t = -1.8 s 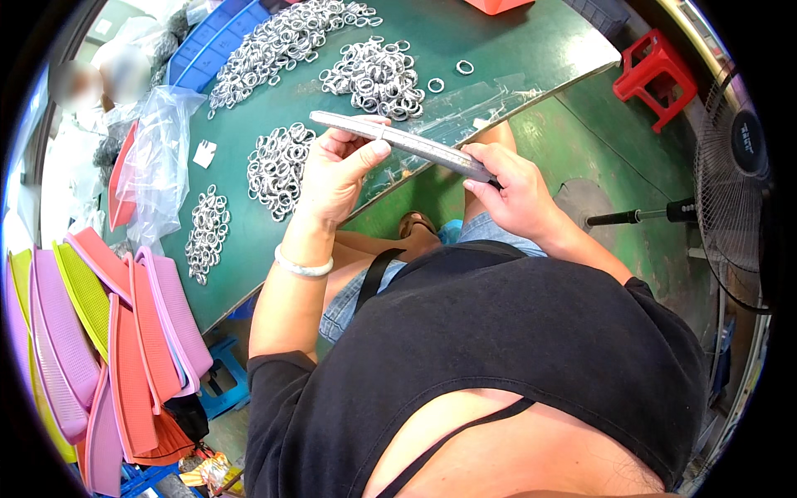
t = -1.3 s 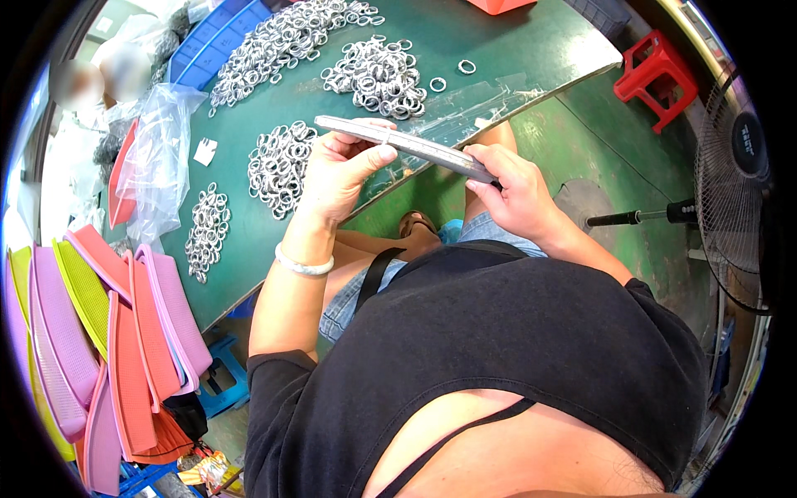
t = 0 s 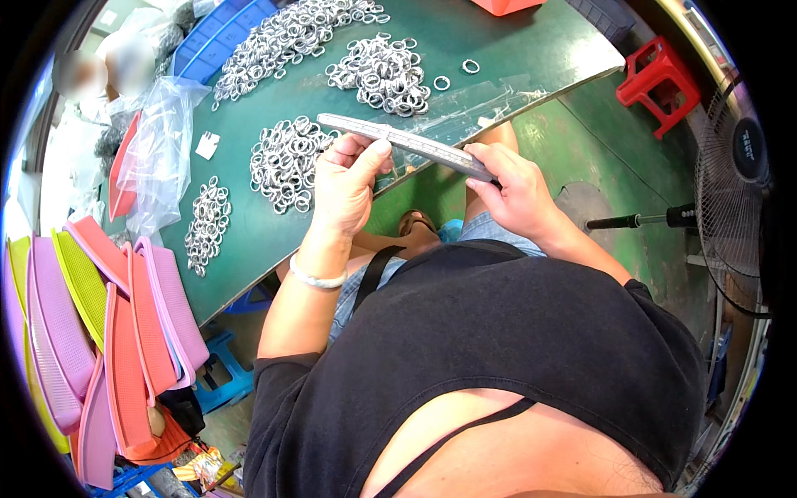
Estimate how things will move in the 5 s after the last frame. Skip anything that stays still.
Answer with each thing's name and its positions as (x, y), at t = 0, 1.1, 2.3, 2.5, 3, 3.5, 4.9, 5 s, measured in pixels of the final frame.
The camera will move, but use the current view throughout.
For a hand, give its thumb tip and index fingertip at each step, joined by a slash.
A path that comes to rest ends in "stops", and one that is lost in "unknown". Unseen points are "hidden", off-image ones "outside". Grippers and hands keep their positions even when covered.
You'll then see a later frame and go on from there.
tapered metal ring sizing stick: (411, 142) (409, 153) (401, 152) (401, 150) (406, 145) (399, 152) (417, 111) (416, 113)
silver metal ring: (385, 133) (381, 145) (371, 144) (379, 144) (378, 138) (373, 148) hidden hidden
left hand: (382, 144)/(384, 136) (380, 154)/(385, 125) (361, 147)/(362, 134) (373, 145)/(370, 137) (375, 148)/(376, 130) (369, 158)/(371, 136) (313, 79)/(314, 73) (308, 80)/(311, 71)
right hand: (475, 182)/(472, 152) (471, 197)/(464, 170) (472, 190)/(463, 159) (473, 183)/(464, 151) unknown

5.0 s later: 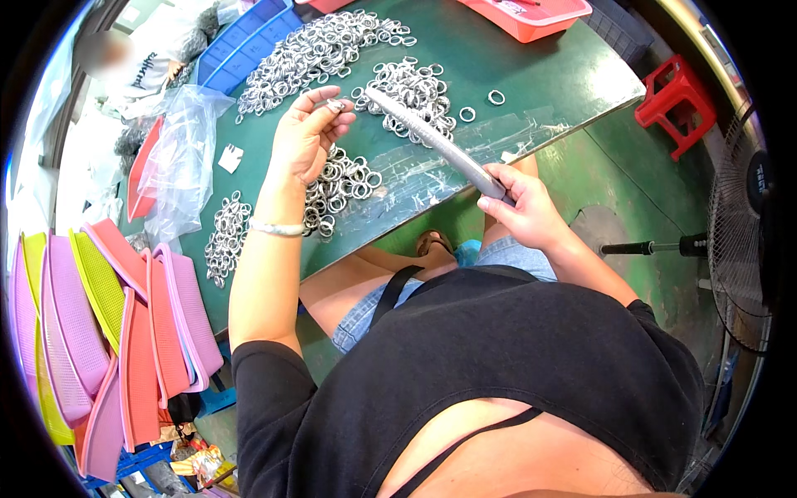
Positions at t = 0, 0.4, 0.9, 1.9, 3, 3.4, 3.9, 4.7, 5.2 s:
tapered metal ring sizing stick: (441, 142) (432, 156) (427, 170) (409, 177) (454, 148) (445, 151) (433, 161) (424, 167) (426, 166)
silver metal ring: (336, 106) (345, 116) (361, 141) (335, 156) hidden hidden hidden hidden hidden
silver metal ring: hidden hidden hidden hidden (350, 107) (350, 102) (389, 141) (399, 156) (387, 152)
left hand: (334, 104)/(337, 94) (344, 120)/(349, 111) (353, 152)/(347, 119) (344, 162)/(329, 128) (345, 114)/(343, 111) (338, 98)/(354, 93) (381, 149)/(390, 130) (393, 171)/(397, 150) (381, 157)/(383, 151)
right hand: (483, 204)/(477, 177) (479, 212)/(474, 183) (479, 222)/(473, 193) (475, 222)/(464, 188) (498, 203)/(497, 175) (492, 204)/(490, 172) stops

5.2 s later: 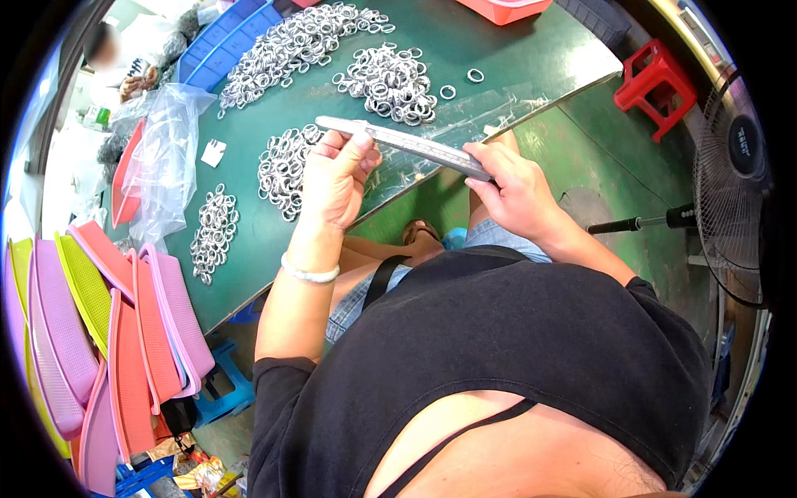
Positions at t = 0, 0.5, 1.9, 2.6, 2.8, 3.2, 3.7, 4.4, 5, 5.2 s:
tapered metal ring sizing stick: (410, 142) (409, 140) (405, 96) (403, 111) (401, 110) (390, 112) (379, 128) (368, 134) (368, 137) (367, 140)
silver metal ring: hidden hidden (332, 87) (323, 77) (325, 80) (342, 98) (345, 120) (338, 129) (337, 133) hidden
left hand: (364, 135)/(366, 130) (374, 141)/(377, 139) (328, 87)/(329, 78) (315, 78)/(314, 70) (321, 87)/(316, 64) (336, 98)/(344, 92) (343, 129)/(351, 108) (331, 137)/(332, 124) (338, 143)/(334, 128) (337, 150)/(330, 135)
right hand: (476, 181)/(471, 149) (475, 179)/(470, 148) (453, 153)/(442, 129) (452, 155)/(442, 132) (451, 156)/(442, 132) (454, 152)/(445, 120) (448, 164)/(436, 133) stops

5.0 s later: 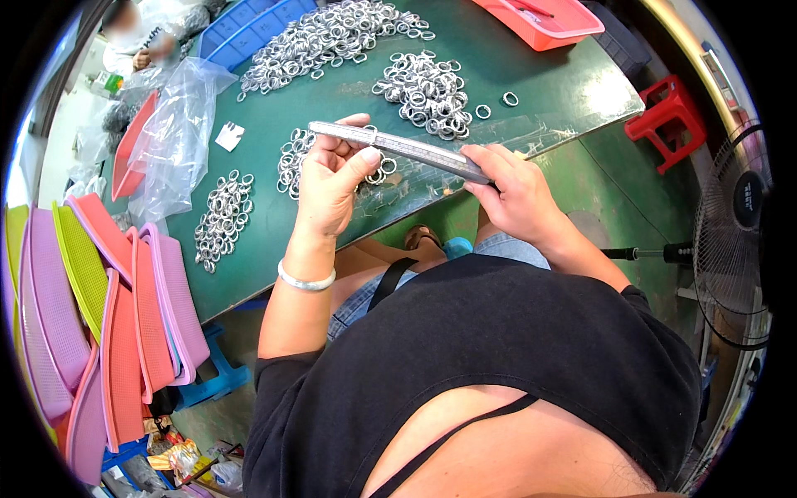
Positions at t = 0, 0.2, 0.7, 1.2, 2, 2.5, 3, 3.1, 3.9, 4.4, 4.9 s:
tapered metal ring sizing stick: (405, 147) (402, 149) (402, 156) (437, 98) (439, 95) (430, 108) (419, 122) (417, 125) (411, 131) (452, 97) (453, 97)
silver metal ring: hidden hidden hidden hidden (362, 46) (408, 94) (398, 113) (396, 116) (379, 117) (339, 132) hidden
left hand: (375, 148)/(371, 132) (371, 155)/(365, 138) (262, 145)/(263, 139) (288, 125)/(286, 112) (354, 50)/(357, 40) (404, 101)/(397, 67) (397, 125)/(389, 77) (395, 127)/(385, 77) (374, 120)/(361, 87) (346, 134)/(345, 119) (385, 77)/(385, 73)
right hand: (474, 186)/(469, 153) (472, 187)/(467, 154) (471, 193)/(464, 162) (476, 161)/(472, 135) (477, 156)/(468, 137) (475, 168)/(473, 140) (476, 174)/(475, 140) (476, 174)/(476, 140) (468, 184)/(459, 151) (492, 156)/(491, 128) (492, 156)/(488, 130)

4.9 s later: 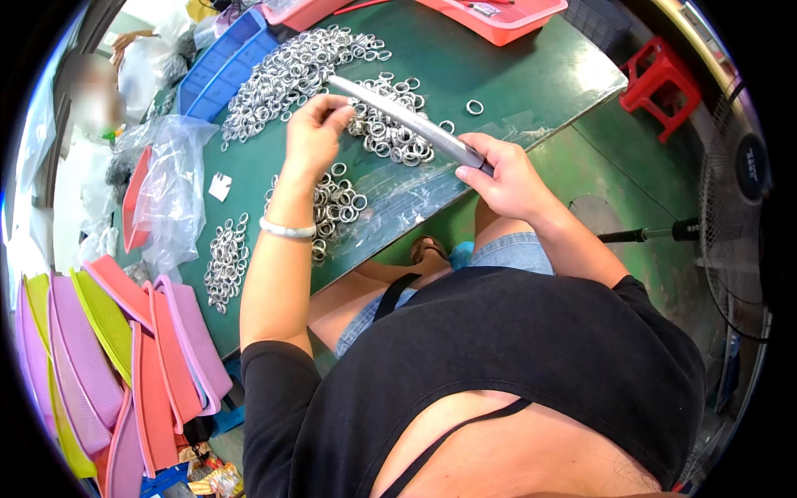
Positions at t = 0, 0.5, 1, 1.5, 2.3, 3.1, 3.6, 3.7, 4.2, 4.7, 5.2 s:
tapered metal ring sizing stick: (413, 120) (388, 155) (371, 164) (367, 170) (402, 146) (408, 120) (403, 134) (401, 134) (398, 136) (383, 137) (378, 144)
silver metal ring: (352, 106) (349, 146) (339, 160) (338, 166) (223, 232) hidden hidden hidden hidden hidden hidden
silver metal ring: hidden hidden hidden hidden hidden (336, 107) (307, 107) (303, 106) (320, 112) (361, 131) (357, 140)
left hand: (346, 110)/(346, 106) (346, 151)/(342, 114) (333, 175)/(337, 152) (340, 180)/(335, 162) (227, 229)/(216, 228) (331, 113)/(333, 110) (294, 109)/(305, 104) (291, 109)/(303, 103) (315, 116)/(325, 99) (361, 138)/(363, 136) (354, 151)/(357, 136)
right hand: (462, 172)/(455, 146) (451, 192)/(441, 165) (449, 193)/(435, 164) (448, 194)/(432, 166) (463, 186)/(452, 155) (458, 171)/(451, 144) (457, 178)/(448, 152) (457, 178)/(448, 153) (455, 179)/(447, 156) (451, 173)/(443, 142) (450, 179)/(441, 147)

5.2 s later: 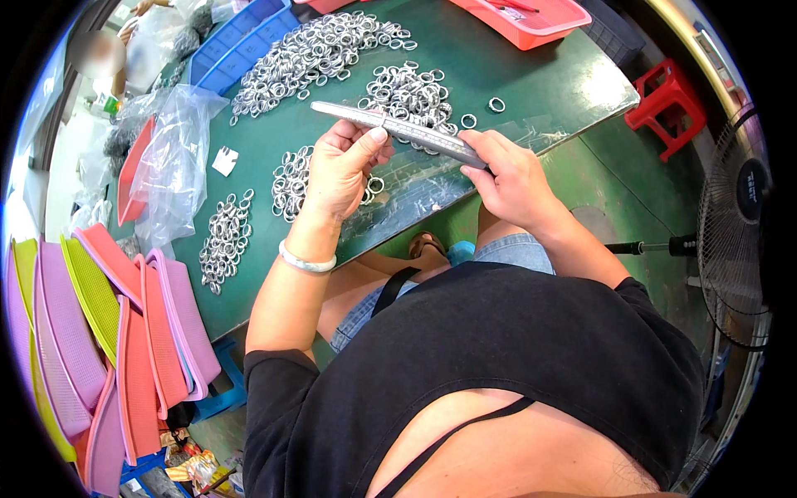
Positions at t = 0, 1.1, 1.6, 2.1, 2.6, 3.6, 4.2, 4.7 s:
tapered metal ring sizing stick: (402, 128) (436, 109) (426, 121) (427, 124) (406, 146) (441, 113) (440, 112) (435, 124)
silver metal ring: hidden (370, 109) (332, 82) (352, 94) (384, 141) hidden hidden hidden
left hand: (378, 132)/(381, 118) (373, 114)/(369, 103) (328, 85)/(338, 76) (349, 99)/(357, 86) (391, 157)/(387, 133) (344, 165)/(343, 143) (354, 93)/(356, 91) (347, 97)/(343, 89)
right hand: (469, 171)/(465, 138) (482, 162)/(480, 132) (480, 168)/(474, 139) (482, 170)/(475, 142) (476, 183)/(465, 150) (492, 165)/(490, 133) (490, 165)/(485, 134) (490, 170)/(484, 140)

